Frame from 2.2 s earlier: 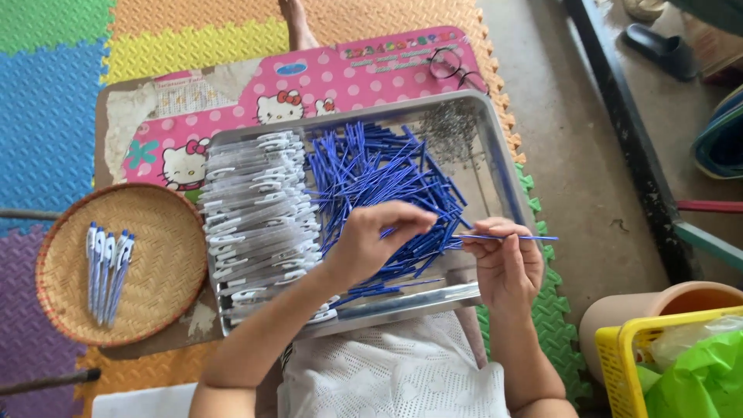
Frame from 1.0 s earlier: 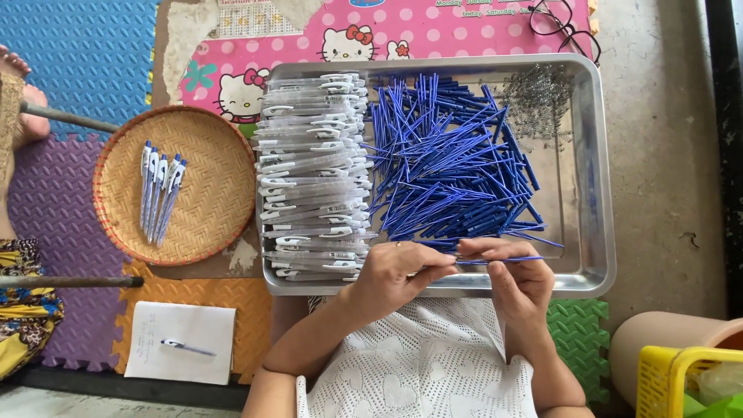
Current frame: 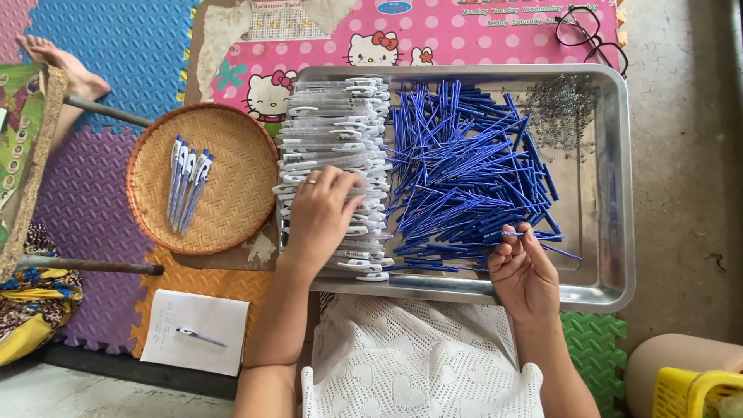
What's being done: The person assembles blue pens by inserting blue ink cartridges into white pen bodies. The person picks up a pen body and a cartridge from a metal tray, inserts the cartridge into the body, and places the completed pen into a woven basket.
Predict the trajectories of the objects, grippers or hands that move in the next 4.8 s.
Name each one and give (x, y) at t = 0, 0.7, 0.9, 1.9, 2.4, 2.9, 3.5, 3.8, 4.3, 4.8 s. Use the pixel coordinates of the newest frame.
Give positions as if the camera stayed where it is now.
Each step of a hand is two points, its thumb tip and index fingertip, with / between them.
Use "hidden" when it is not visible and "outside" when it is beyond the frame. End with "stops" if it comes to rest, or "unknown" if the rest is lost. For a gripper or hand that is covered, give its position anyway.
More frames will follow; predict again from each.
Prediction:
thin blue ink cartridge: (512, 235) (513, 238) (515, 241) (512, 277) hidden hidden hidden hidden hidden hidden
clear white pen body: hidden hidden (308, 189) (428, 274) (416, 279) (430, 279) (422, 243) (441, 246) (435, 250) (432, 254)
dark blue pen plunger: hidden hidden hidden hidden hidden hidden (491, 239) (466, 257) (466, 264) (483, 261)
left hand: (357, 198)/(358, 186) (337, 191)/(338, 182) (303, 197)/(294, 187) (400, 282)/(397, 271) (426, 305)/(433, 301) (430, 303)/(436, 297) (428, 284)/(439, 265) (438, 291)/(447, 271) (433, 294)/(445, 277) (422, 297)/(441, 255)
right hand: (530, 240)/(525, 227) (526, 242)/(520, 230) (527, 246)/(521, 236) (489, 280)/(486, 278) (560, 238)/(553, 229) (499, 186)/(503, 188) (489, 251)/(487, 229) (466, 266)/(463, 256) (478, 259)/(468, 244) (505, 252)/(493, 247)

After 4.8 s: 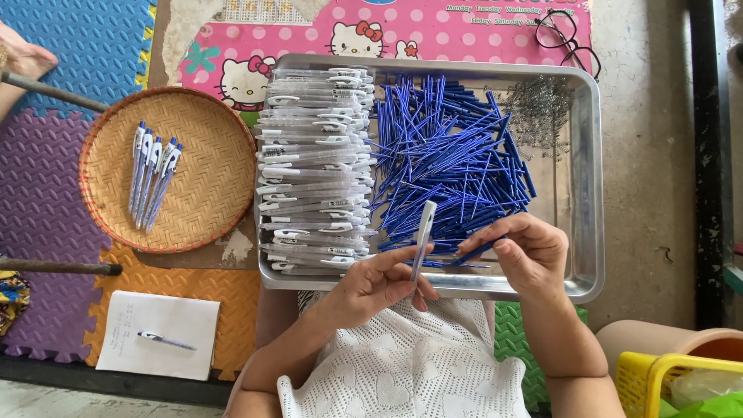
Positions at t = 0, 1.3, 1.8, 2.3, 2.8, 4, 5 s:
clear white pen body: (423, 246) (441, 294) (442, 280) (439, 284) (444, 262) (450, 256) (160, 174)
dark blue pen plunger: (475, 252) (492, 248) (485, 226) (478, 231) hidden hidden hidden
left hand: (413, 289)/(432, 247) (413, 323)/(449, 299) (416, 309)/(452, 281) (414, 313)/(452, 284) (423, 302)/(444, 265) (411, 277)/(426, 256) (173, 191)/(155, 183)
right hand: (497, 242)/(484, 238) (500, 237)/(492, 232) (504, 230)/(485, 205) (482, 235)/(473, 224) (452, 268)/(462, 210) (442, 267)/(450, 220) (473, 254)/(469, 222)

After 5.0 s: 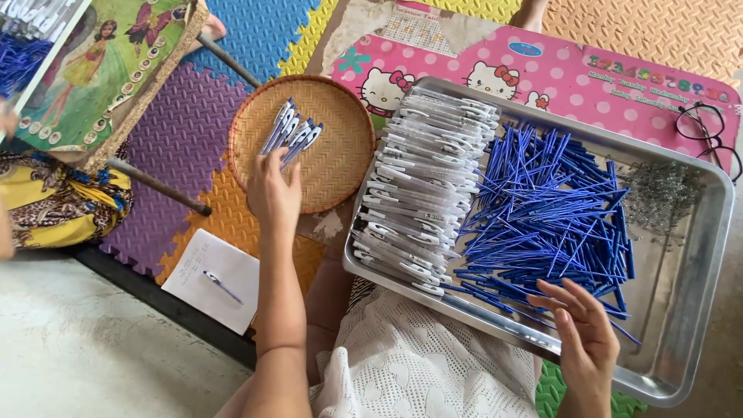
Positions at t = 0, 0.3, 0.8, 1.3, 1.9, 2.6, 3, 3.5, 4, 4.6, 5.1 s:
thin blue ink cartridge: hidden hidden hidden hidden (708, 303) (729, 345) (727, 346) (736, 354) (686, 361) (620, 324) (576, 303)
left hand: (300, 165)/(291, 154) (459, 245)/(474, 233) (481, 256)/(502, 242) (500, 367)/(522, 352) (475, 283)/(487, 270) (629, 228)/(628, 236) (618, 243)/(628, 230) (651, 263)/(661, 256) (590, 316)/(617, 295) (583, 309)/(603, 304) (444, 203)/(461, 194)
right hand: (558, 314)/(563, 283) (478, 327)/(478, 288) (485, 341)/(476, 287) (572, 277)/(560, 254) (686, 303)/(694, 295) (728, 347)/(736, 342) (722, 346)/(730, 341) (724, 349)/(740, 352) (690, 365)/(697, 363) (599, 327)/(598, 317) (585, 310)/(580, 298)

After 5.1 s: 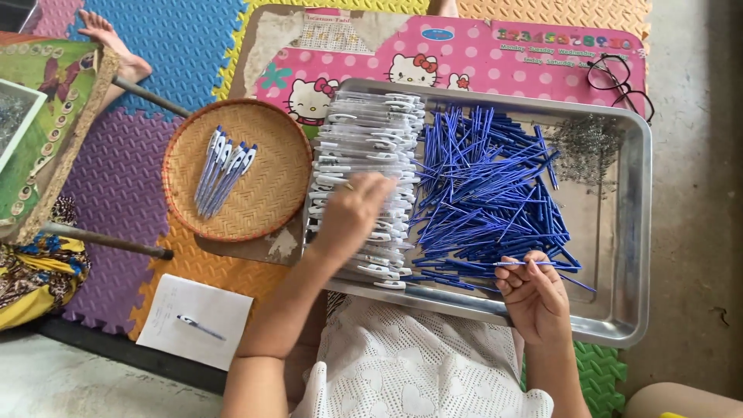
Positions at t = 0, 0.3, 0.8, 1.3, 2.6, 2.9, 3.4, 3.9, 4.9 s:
clear white pen body: hidden hidden (382, 219) (404, 237) (433, 296) (440, 298) (437, 288) (469, 276) (478, 305)
dark blue pen plunger: hidden hidden hidden hidden hidden hidden (553, 261) (506, 288) (544, 278)
left hand: (384, 196)/(397, 184) (347, 169)/(373, 150) (379, 221)/(369, 205) (399, 240)/(387, 224) (437, 307)/(443, 301) (440, 309)/(445, 303) (437, 303)/(443, 297) (474, 292)/(481, 281) (467, 318)/(485, 307)
right hand: (534, 268)/(528, 258) (526, 266)/(524, 263) (526, 279)/(528, 277) (519, 270)/(521, 265) (549, 263)/(543, 245) (553, 264)/(548, 256) (541, 267)/(542, 258) (508, 292)/(508, 286) (559, 282)/(547, 255)

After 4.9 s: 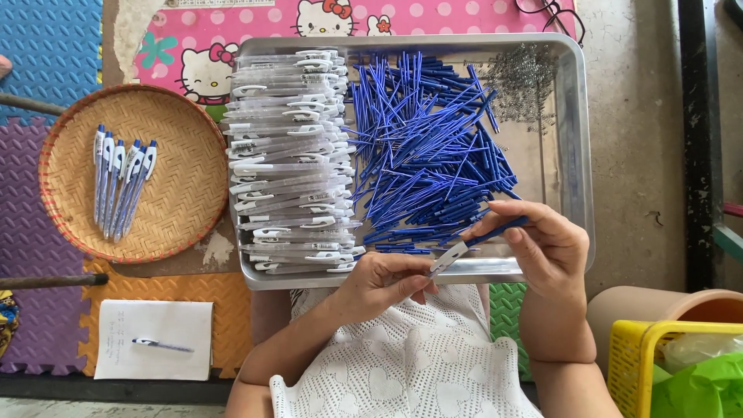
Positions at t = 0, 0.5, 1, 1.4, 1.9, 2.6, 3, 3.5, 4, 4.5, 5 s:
clear white pen body: (435, 269) (437, 282) (443, 278) (442, 266) (442, 269) (438, 276) (438, 274) (441, 243) (438, 247) (431, 246) (425, 248)
dark blue pen plunger: (496, 231) (487, 233) (486, 224) (480, 218) (476, 218) hidden hidden hidden hidden hidden hidden
left hand: (426, 285)/(443, 269) (429, 297)/(446, 282) (438, 291)/(451, 276) (438, 277)/(450, 262) (439, 284)/(452, 269) (437, 286)/(449, 273) (436, 288)/(448, 274) (432, 265)/(439, 244) (423, 253)/(430, 241) (419, 253)/(426, 240) (421, 253)/(425, 237)
right hand: (511, 233)/(496, 205) (489, 238)/(468, 216) (500, 215)/(465, 220) (492, 210)/(455, 215) (485, 215)/(476, 212) (483, 228)/(467, 223) (485, 227)/(468, 219) (427, 251)/(423, 218) (483, 223)/(429, 244) (477, 238)/(436, 240) (435, 259)/(443, 199)

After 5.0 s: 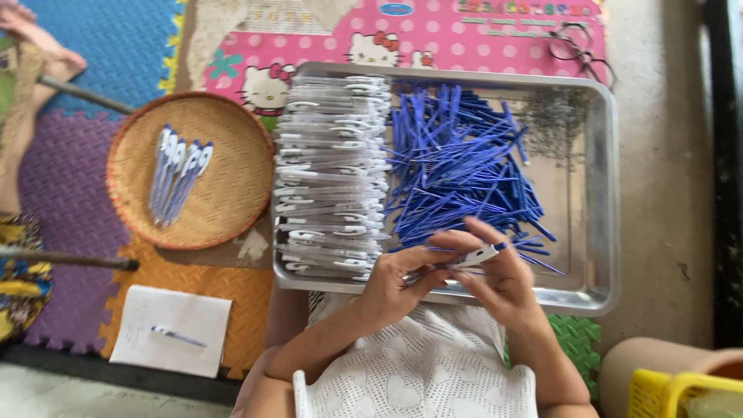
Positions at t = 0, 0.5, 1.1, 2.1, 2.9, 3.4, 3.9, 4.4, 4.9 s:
clear white pen body: (453, 265) (203, 186) (192, 186) stops
thin blue ink cartridge: hidden hidden (542, 232) (637, 256) (610, 259) (597, 251) (583, 246) (576, 247) (572, 245)
left hand: (447, 269)/(453, 254) (213, 195)/(198, 179) (266, 188)/(264, 180) (447, 221)/(459, 229) (476, 232)/(490, 217) (440, 246)/(449, 236) (502, 249)/(505, 236) (487, 226)/(486, 221) (428, 187)/(431, 180)
right hand: (460, 276)/(473, 220) (596, 231)/(621, 211) (558, 233)/(561, 223) (636, 259)/(648, 242) (606, 263)/(584, 246) (592, 251)/(603, 243) (601, 248)/(592, 243) stops

